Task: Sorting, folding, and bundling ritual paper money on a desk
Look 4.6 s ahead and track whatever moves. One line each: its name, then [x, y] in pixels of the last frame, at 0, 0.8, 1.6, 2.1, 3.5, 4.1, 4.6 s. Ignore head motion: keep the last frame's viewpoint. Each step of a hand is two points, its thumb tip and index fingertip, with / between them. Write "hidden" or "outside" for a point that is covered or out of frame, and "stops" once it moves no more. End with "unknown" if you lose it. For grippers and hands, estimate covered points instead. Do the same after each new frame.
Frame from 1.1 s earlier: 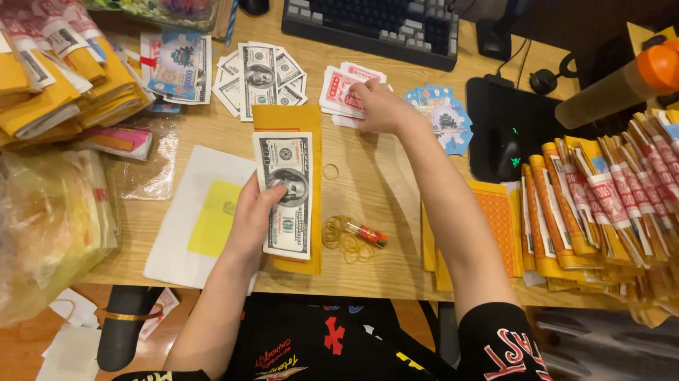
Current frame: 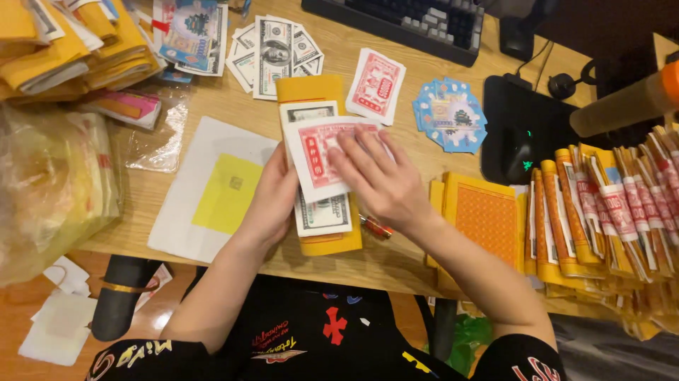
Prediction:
yellow paper bundle with dollar note: [319, 169] [346, 196] [290, 164] [288, 166] [348, 223] [368, 180] [384, 193]
red and white 5000 note: [331, 155] [359, 212] [304, 174] [302, 176] [358, 234] [377, 208] [398, 178]
left hand: [308, 161]/[311, 136] [344, 198]/[347, 172] [277, 160]/[287, 134] [275, 159]/[285, 135] [342, 209]/[355, 188] [389, 220]/[379, 207] [352, 236]/[378, 198]
right hand: [349, 165]/[331, 146] [390, 197]/[385, 173] [377, 203]/[401, 158] [366, 212]/[373, 178] [398, 219]/[386, 197] [389, 209]/[392, 204] [397, 210]/[395, 194]

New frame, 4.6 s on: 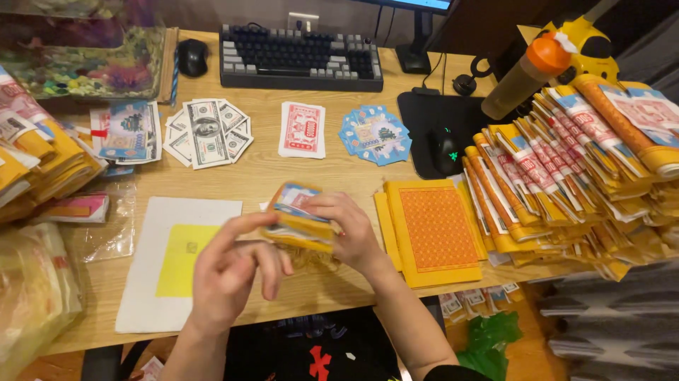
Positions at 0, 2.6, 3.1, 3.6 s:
shaker bottle with orange lid: [525, 77] [530, 79] [540, 49] [396, 114]
right hand: [315, 228]/[311, 215] [506, 81]/[551, 94] [510, 46]/[549, 60] [416, 123]/[383, 112]

